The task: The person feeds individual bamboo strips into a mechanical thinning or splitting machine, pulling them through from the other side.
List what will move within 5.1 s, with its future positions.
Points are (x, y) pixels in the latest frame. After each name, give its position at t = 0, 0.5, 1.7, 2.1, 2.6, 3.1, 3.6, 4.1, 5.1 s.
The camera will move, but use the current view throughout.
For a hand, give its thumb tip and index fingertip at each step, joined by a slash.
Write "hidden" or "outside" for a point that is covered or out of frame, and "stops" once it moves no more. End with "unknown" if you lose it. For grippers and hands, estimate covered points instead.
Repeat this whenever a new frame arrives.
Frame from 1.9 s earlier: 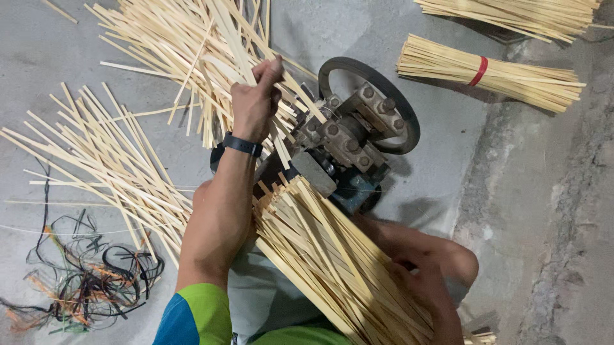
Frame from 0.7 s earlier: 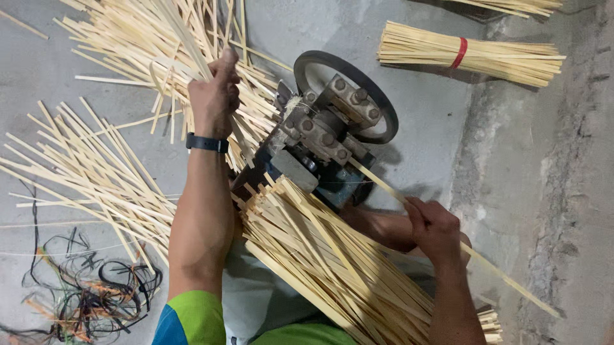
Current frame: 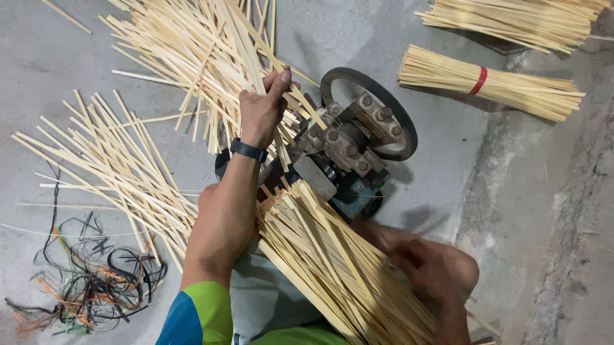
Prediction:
bunch of thin bamboo strips: (253, 75) (223, 67) (214, 94) hidden hidden hidden hidden hidden hidden
bamboo strip: hidden hidden (403, 226) (450, 238) (409, 214) (273, 61) (478, 246) (484, 274) (408, 212)
left hand: (286, 71)/(291, 73) (243, 59)/(252, 73) (204, 230)/(190, 226) outside (386, 232)/(382, 220) (302, 84)/(303, 80) (414, 205)/(427, 202) (307, 108)/(304, 107) (314, 102)/(311, 102)
right hand: (400, 254)/(400, 243) (402, 267)/(401, 262) (411, 236)/(411, 230) (441, 225)/(444, 219) (411, 212)/(412, 207) (410, 221)/(412, 217) (438, 221)/(449, 212) (428, 227)/(429, 225) (397, 208)/(400, 204)

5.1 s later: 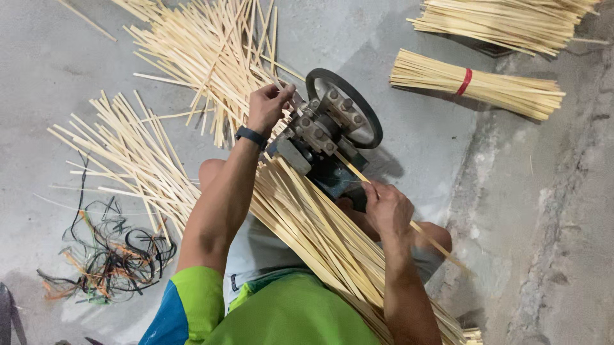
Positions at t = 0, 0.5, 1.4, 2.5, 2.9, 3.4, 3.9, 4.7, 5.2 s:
bamboo strip: (376, 189) (256, 67) (136, 163) hidden hidden hidden hidden hidden hidden
bamboo strip: hidden hidden (419, 260) (262, 68) (334, 91) (439, 252) (353, 167) (150, 108) (133, 185)
left hand: (290, 86)/(290, 87) (279, 73)/(287, 81) (158, 167)/(120, 170) (279, 78)/(280, 74) (336, 96)/(347, 99) (303, 84)/(303, 83) (287, 91)/(284, 87) (157, 104)/(166, 111) (172, 203)/(144, 208)
right hand: (365, 184)/(370, 181) (353, 233)/(357, 229) (397, 247)/(397, 244) (377, 226)/(378, 225) (391, 212)/(409, 198) (409, 224)/(410, 225) (380, 199)/(388, 201) (358, 233)/(358, 228) (394, 239)/(394, 232)

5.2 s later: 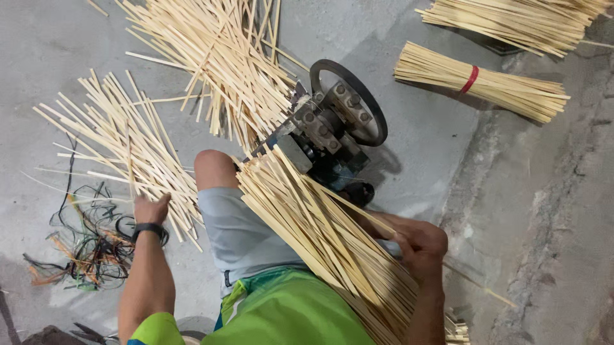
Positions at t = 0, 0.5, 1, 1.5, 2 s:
bamboo strip: (413, 243) (397, 207) (299, 92) (217, 28) (203, 45)
left hand: (171, 188)/(143, 192) (266, 86)/(258, 74) (289, 68)/(294, 74) (218, 28)/(238, 32) (209, 51)/(225, 53)
right hand: (397, 234)/(397, 226) (398, 214)/(406, 208) (386, 212)/(390, 208) (370, 228)/(369, 226) (387, 236)/(387, 231)

